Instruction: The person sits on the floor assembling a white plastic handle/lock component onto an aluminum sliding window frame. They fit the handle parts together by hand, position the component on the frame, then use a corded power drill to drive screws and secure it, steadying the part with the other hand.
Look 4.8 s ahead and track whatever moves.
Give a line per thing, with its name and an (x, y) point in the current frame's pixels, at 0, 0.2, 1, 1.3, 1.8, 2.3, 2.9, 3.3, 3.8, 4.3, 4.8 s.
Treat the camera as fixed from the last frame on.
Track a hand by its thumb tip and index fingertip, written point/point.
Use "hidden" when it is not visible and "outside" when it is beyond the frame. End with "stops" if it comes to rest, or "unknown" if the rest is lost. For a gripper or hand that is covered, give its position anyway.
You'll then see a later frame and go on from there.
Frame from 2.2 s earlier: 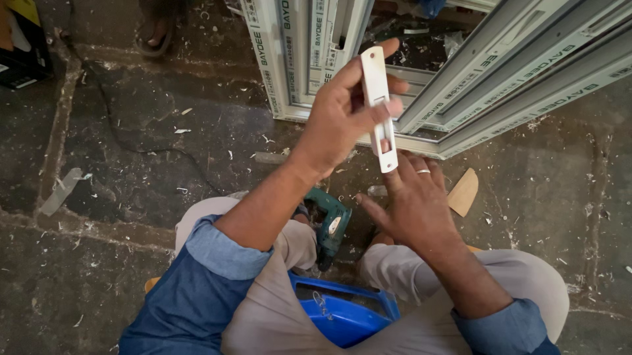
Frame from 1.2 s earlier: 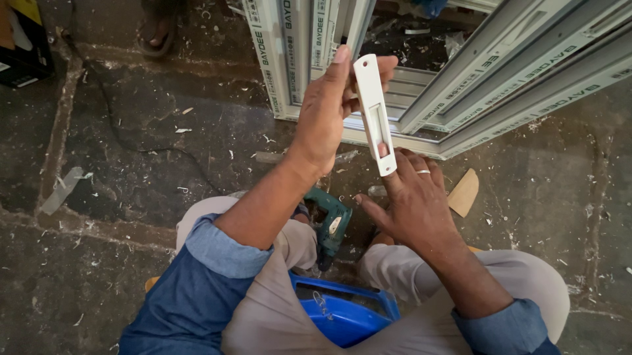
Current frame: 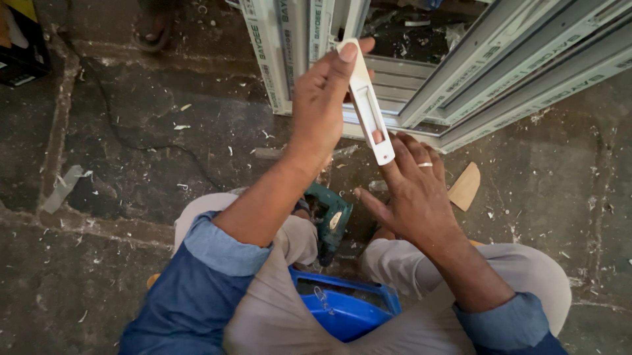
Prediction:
white plastic window handle: (367, 103) (362, 98) (312, 64) (367, 101) (389, 115) (403, 120) (419, 127) (416, 128) (416, 129) (411, 128) (411, 127)
left hand: (348, 50)/(372, 43) (335, 48)/(357, 49) (266, 15)/(285, 15) (349, 54)/(375, 51) (373, 78)/(399, 69) (398, 103)/(410, 65) (408, 110)/(413, 78) (411, 120)/(418, 92) (410, 117)/(416, 98) (406, 113)/(414, 98) (406, 112)/(412, 100)
right hand: (361, 193)/(380, 130) (359, 192)/(378, 128) (357, 199)/(360, 152) (395, 160)/(394, 136) (404, 155)/(405, 140) (415, 153)/(399, 142) (433, 149)/(392, 154) (432, 148)/(391, 152) (434, 147)/(392, 151) (430, 148)/(389, 150) (428, 149)/(388, 152)

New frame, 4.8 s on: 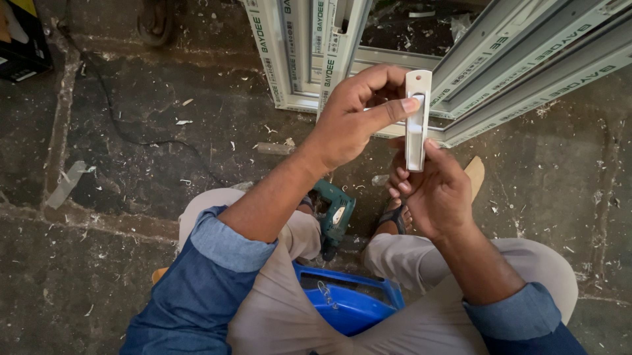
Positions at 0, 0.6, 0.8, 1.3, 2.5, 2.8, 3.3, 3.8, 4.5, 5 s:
white plastic window handle: (417, 120) (415, 122) (412, 125) (410, 125) (430, 105) (428, 103) (423, 119) (411, 116) outside (343, 11)
left hand: (412, 105)/(418, 93) (418, 115)/(416, 96) (417, 112)/(414, 97) (414, 110)/(409, 100) (417, 119)/(429, 103) (417, 120)/(413, 114) (411, 96)/(408, 111) (409, 94)/(411, 75) outside (329, 4)/outside
right hand: (433, 143)/(393, 146) (432, 143)/(403, 152) (429, 144)/(397, 151) (427, 145)/(394, 152) (417, 147)/(433, 129) (440, 144)/(444, 128) (452, 138)/(419, 137) (400, 158)/(425, 155) (363, 194)/(369, 158) (361, 245)/(342, 202)

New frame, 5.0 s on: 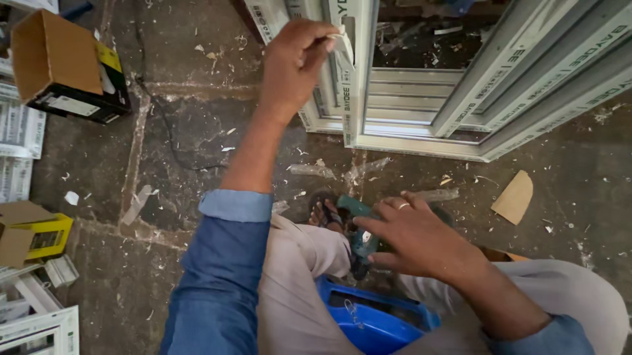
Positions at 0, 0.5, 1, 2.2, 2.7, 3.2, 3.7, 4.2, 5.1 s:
white plastic window handle: (344, 47) (343, 43) (344, 49) (349, 58) (348, 61) hidden hidden hidden hidden
left hand: (331, 43)/(336, 30) (339, 32)/(341, 14) (344, 27)/(337, 23) (354, 43)/(335, 31) (353, 51)/(328, 39) (240, 127)/(234, 127) (263, 293)/(258, 280) (253, 297)/(252, 298) (250, 299)/(248, 295)
right hand: (375, 263)/(356, 220) (375, 262)/(355, 220) (375, 262)/(358, 221) (377, 260)/(360, 221) (376, 259)/(359, 221) (383, 252)/(368, 212) (402, 233)/(393, 202) (420, 217)/(414, 190) (412, 220)/(412, 192)

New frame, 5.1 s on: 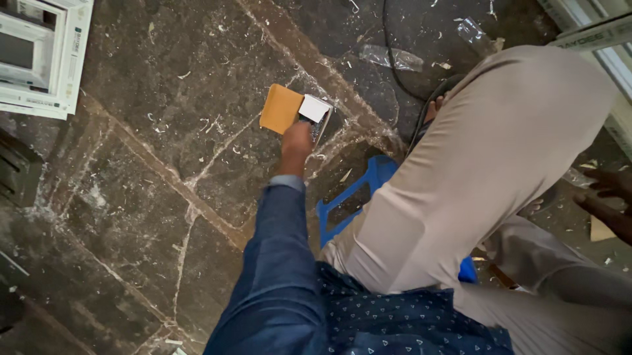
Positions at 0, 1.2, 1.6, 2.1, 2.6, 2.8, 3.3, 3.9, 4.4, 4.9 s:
teal corded power drill: (506, 163) (506, 163) (506, 163) (506, 163) (506, 163) (506, 163) (506, 163) (506, 163) (488, 144) (475, 161)
small metal screws: hidden hidden hidden (301, 133) hidden hidden hidden (322, 79) hidden hidden
left hand: (311, 136)/(310, 131) (300, 119)/(301, 128) (302, 128)/(294, 132) (297, 119)/(312, 125) (306, 117)/(304, 118) (302, 123)/(302, 122) (308, 133)/(305, 126) (320, 68)/(321, 69) (327, 129)/(332, 133) (316, 170)/(315, 168)
right hand: (567, 190)/(587, 162) (557, 180)/(580, 155) (556, 180)/(579, 157) (558, 181)/(579, 157) (557, 182)/(578, 158) (559, 185)/(579, 162) (564, 194)/(579, 166) (538, 144)/(552, 128) (491, 133)/(517, 105) (492, 122)/(491, 124)

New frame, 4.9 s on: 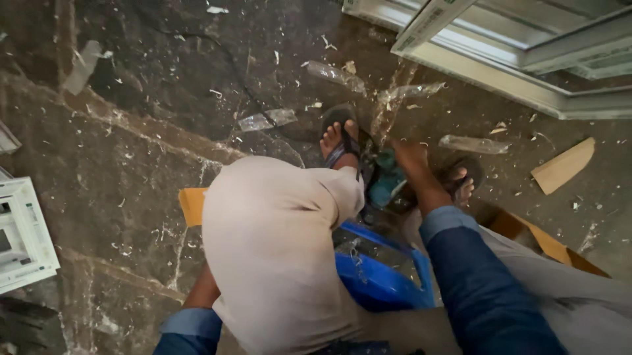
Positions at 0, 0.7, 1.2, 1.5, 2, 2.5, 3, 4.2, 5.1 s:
teal corded power drill: (385, 176) (419, 171) (622, 284) outside outside outside outside outside outside
white sliding window sash: (430, 23) (430, 23) (430, 23) (430, 23) (430, 23) (430, 23) (430, 23) outside outside
left hand: (244, 250)/(246, 245) (164, 107)/(177, 121) outside outside outside outside outside outside outside
right hand: (382, 135)/(387, 133) (413, 176)/(423, 170) (564, 315)/outside outside outside (603, 270)/outside (577, 270)/outside outside outside

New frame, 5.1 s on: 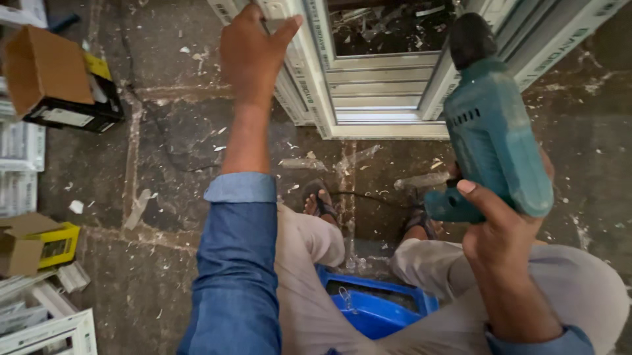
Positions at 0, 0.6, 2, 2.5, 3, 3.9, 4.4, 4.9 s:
teal corded power drill: (494, 133) (459, 142) (535, 129) (526, 139) (513, 143) (502, 148) stops
small metal screws: (416, 8) (415, 18) hidden outside hidden hidden hidden hidden
white sliding window sash: (301, 54) (287, 27) stops
left hand: (288, 21)/(266, 17) (251, 15)/(225, 9) (424, 21)/outside outside outside outside outside outside
right hand: (464, 190)/(520, 139) (435, 187)/(479, 140) (482, 186)/(564, 148) (487, 186)/(555, 146) (481, 184)/(539, 147) (473, 186)/(523, 147) (473, 186)/(519, 148) (472, 188)/(517, 150)

